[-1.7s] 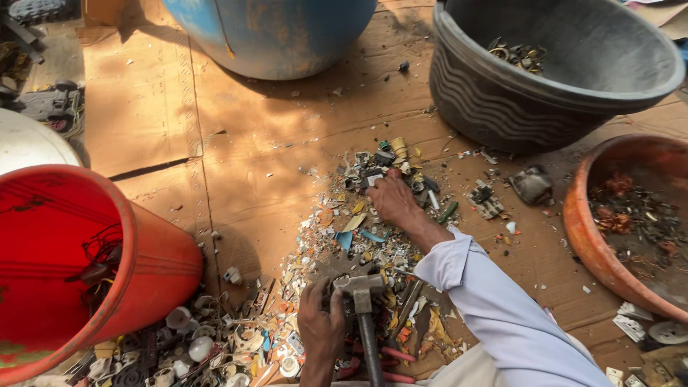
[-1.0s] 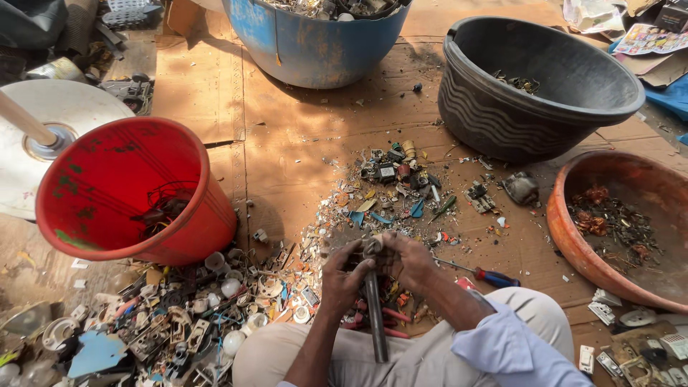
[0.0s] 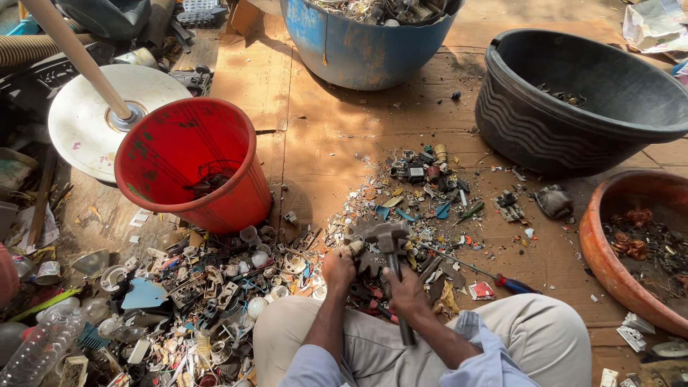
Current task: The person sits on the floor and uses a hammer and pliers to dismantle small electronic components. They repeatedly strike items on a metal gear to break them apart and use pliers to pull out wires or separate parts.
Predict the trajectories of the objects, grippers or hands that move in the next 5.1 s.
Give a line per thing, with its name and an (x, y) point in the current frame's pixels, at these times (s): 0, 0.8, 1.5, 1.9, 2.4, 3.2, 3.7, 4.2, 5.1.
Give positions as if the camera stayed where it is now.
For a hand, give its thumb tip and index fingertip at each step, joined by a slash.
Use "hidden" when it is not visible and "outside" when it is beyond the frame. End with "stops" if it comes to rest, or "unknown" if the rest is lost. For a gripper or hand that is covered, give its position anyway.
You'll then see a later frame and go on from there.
steel hammer with dark handle: (393, 267) (385, 264) (383, 264) (389, 261) (401, 278) (378, 266) (385, 258) (383, 260) (398, 252)
small round electrical component: (354, 248) (350, 256) (351, 254) (352, 248) (349, 235) (347, 244) (348, 247) stops
left hand: (347, 252)/(347, 252) (350, 254)/(349, 256) (351, 251)/(352, 261) (350, 246)/(353, 250) (360, 239)/(358, 233) (346, 240)/(349, 247) (346, 239)/(349, 250) (345, 240)/(349, 247) (347, 245)/(352, 253)
right hand: (387, 268)/(389, 270) (382, 278)/(391, 262) (381, 279)/(390, 262) (386, 277)/(395, 262) (398, 289)/(401, 284) (379, 278)/(389, 262) (384, 271)/(393, 254) (384, 275)/(392, 262) (388, 263)/(400, 240)

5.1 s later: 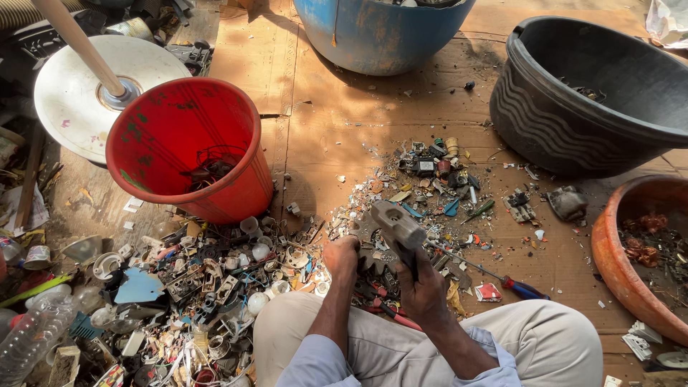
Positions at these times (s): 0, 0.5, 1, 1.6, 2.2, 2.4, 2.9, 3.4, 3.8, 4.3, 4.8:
steel hammer with dark handle: (407, 253) (416, 255) (417, 246) (392, 254) (403, 269) (404, 271) (410, 280) stops
small round electrical component: (356, 244) (358, 247) (357, 245) (358, 247) (354, 249) (353, 249) (376, 273) (376, 284) (376, 287) (382, 287) (376, 286)
left hand: (352, 240)/(357, 249) (353, 240)/(357, 251) (352, 241)/(358, 247) (353, 242)/(355, 249) (352, 243)/(357, 245) (352, 246)/(357, 245) (368, 265)/(370, 261) (366, 274)/(369, 268) (367, 276)/(371, 276) (374, 277)/(376, 276) (368, 275)/(372, 274)
right hand: (397, 264)/(410, 241) (406, 264)/(415, 246) (409, 260)/(419, 238) (390, 266)/(403, 244) (397, 267)/(395, 273) (397, 268)/(397, 277) (378, 286)/(378, 266) (392, 290)/(379, 279) (385, 291)/(378, 289) (389, 285)/(382, 289) (385, 290)/(375, 285)

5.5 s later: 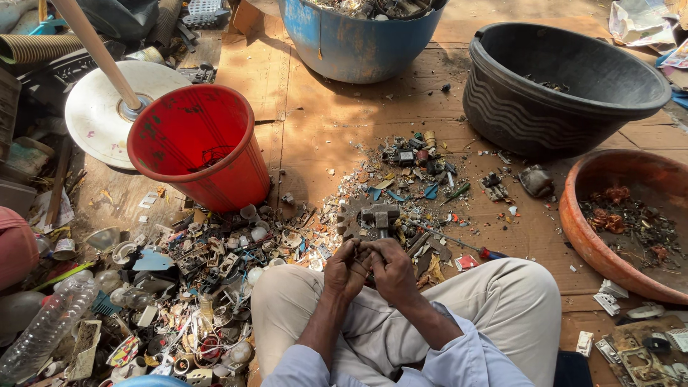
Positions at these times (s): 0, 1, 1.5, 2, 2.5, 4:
left hand: (348, 242)/(356, 241) (365, 251)/(371, 248) (364, 253)/(368, 255) (361, 249)/(365, 247) (366, 253)/(370, 250) (363, 250)/(365, 247)

